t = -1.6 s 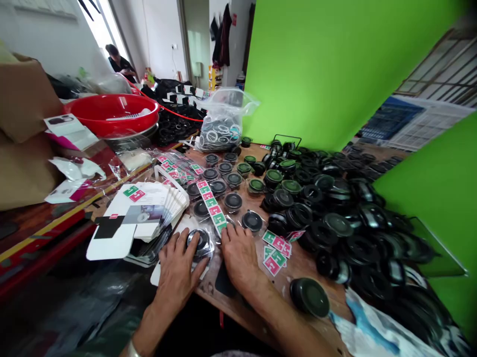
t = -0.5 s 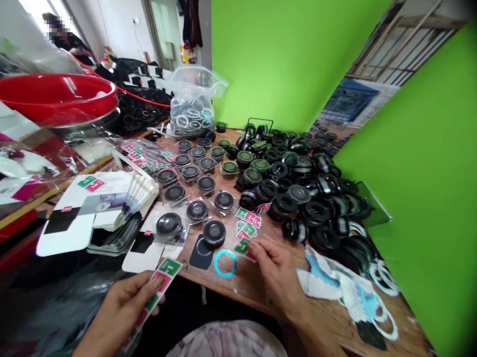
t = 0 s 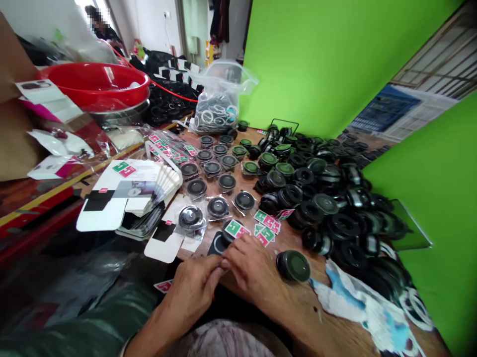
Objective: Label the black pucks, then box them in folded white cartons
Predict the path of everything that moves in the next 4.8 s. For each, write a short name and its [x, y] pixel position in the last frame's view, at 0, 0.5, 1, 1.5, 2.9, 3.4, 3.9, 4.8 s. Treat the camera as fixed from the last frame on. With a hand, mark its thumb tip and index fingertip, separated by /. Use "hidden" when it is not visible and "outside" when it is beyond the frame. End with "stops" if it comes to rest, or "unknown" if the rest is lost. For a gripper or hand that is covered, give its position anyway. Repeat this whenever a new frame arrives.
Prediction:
strip of green and pink labels: [167, 286] [202, 259] [178, 258] [187, 256] [200, 220] stops
green and pink label: hidden hidden hidden hidden hidden hidden [196, 214] [199, 188]
bunch of loose green and pink labels: [265, 228] [265, 228] [265, 228] [265, 228] [265, 228] [265, 228] [265, 228] [266, 243]
left hand: [221, 262]/[224, 272] [212, 251]/[208, 262] [187, 247]/[185, 265] [195, 254]/[194, 257] [237, 273]/[234, 282] [251, 232]/[247, 242] [204, 206]/[199, 214] [239, 269]/[232, 283]
right hand: [226, 257]/[224, 256] [248, 192]/[251, 193] [237, 193]/[232, 203] [198, 239]/[197, 247] [268, 243]/[258, 243] [258, 226]/[264, 233] [228, 175]/[228, 174] [280, 238]/[278, 236]

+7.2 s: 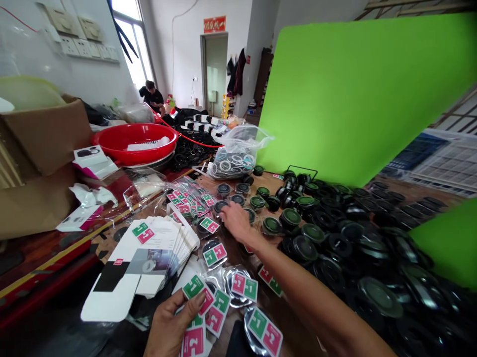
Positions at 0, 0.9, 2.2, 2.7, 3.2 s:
green and pink label: hidden hidden [244, 237] [243, 214] [243, 214]
bunch of loose green and pink labels: [196, 312] [211, 299] hidden hidden hidden
left hand: [205, 295]/[205, 289] [212, 278]/[205, 258] [229, 272]/[217, 264] [234, 313]/[223, 301] outside
right hand: [220, 215]/[222, 215] [222, 197]/[226, 199] [246, 239]/[250, 245] [289, 261]/[291, 261] [300, 321]/[304, 320]

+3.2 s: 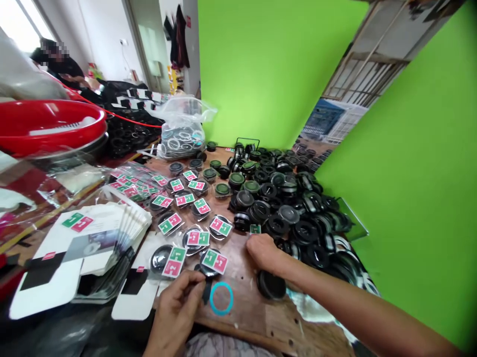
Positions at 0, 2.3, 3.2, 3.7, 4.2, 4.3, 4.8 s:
blue ring: [221, 298] [221, 298] [221, 298] [221, 298] [221, 298] [222, 297] [224, 315]
right hand: [244, 248]/[247, 246] [170, 155]/[174, 157] [209, 162]/[213, 163] [258, 257]/[259, 263] [230, 320]/[223, 321] [228, 319]/[224, 321] [230, 337]/[224, 330]

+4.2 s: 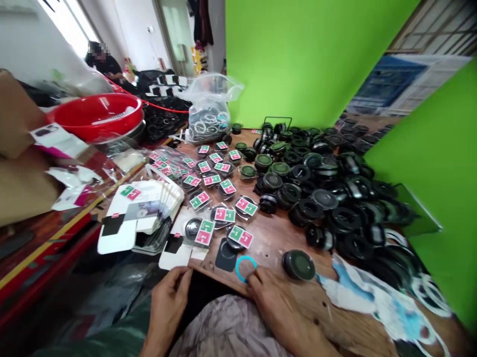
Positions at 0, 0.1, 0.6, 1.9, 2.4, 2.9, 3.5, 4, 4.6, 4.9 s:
blue ring: [246, 269] [247, 269] [249, 283] [241, 236] stops
bunch of white and blue rings: [430, 295] [430, 295] [430, 295] [443, 288] [432, 277] [407, 278] [255, 268] [216, 249] [205, 248] [205, 250]
left hand: [193, 270]/[192, 275] [182, 256]/[180, 251] [192, 260]/[181, 248] unknown
right hand: [254, 288]/[248, 288] [252, 286]/[249, 288] [254, 301]/[249, 294] [429, 287]/[420, 271] [419, 283]/[414, 283] [413, 268]/[394, 257] [265, 231]/[268, 243] [255, 198]/[251, 202] [254, 196]/[251, 199] [254, 195]/[254, 200]

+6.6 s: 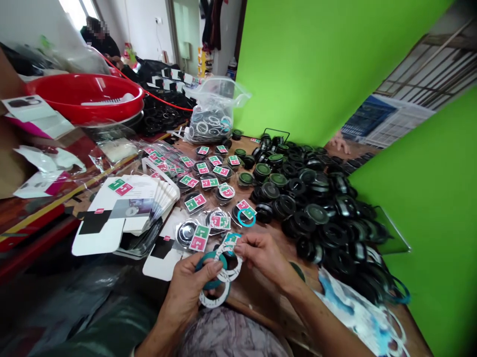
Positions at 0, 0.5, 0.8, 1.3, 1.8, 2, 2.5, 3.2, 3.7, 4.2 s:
bunch of white and blue rings: [215, 277] [191, 279] [184, 273] [190, 286] [164, 284] [173, 277] [171, 278] [199, 263] [194, 218] hidden
white ring: [230, 261] [235, 240] [200, 202] [196, 199] stops
white ring: hidden [203, 265] [196, 257] [200, 269] [190, 238] [188, 237] [188, 237] [188, 237] hidden hidden
white ring: hidden hidden hidden hidden hidden hidden hidden [207, 265] [228, 168] [221, 142]
left hand: [220, 261]/[210, 269] [199, 262]/[192, 267] [191, 256]/[186, 261] [197, 265]/[191, 272] [165, 273]/[168, 268] [176, 270]/[176, 265] [174, 273]/[175, 267] [201, 260]/[198, 266] [198, 215]/[191, 223] unknown
right hand: [236, 245]/[240, 253] [238, 231]/[240, 238] [204, 197]/[206, 202] [208, 251]/[213, 258] [208, 229]/[205, 227] [211, 253]/[207, 250] [198, 251]/[192, 249] [211, 252]/[213, 264] [231, 162]/[230, 166] [218, 145]/[220, 148]

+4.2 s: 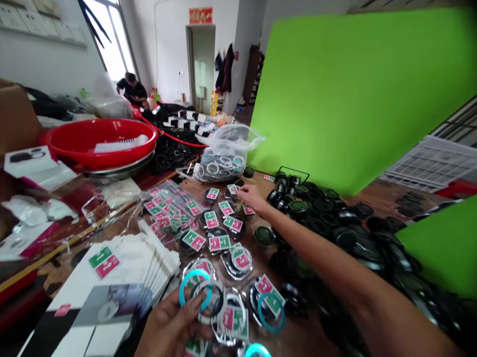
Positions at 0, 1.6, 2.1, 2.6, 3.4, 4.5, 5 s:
bunch of white and blue rings: hidden [193, 284] [205, 301] [213, 298] hidden [224, 309] [204, 313]
right hand: [232, 196]/[234, 199] [215, 209]/[219, 212] [250, 225]/[256, 233] [243, 239]/[248, 242] [231, 208]/[234, 209] [234, 288]/[218, 285] [243, 219]/[242, 223]

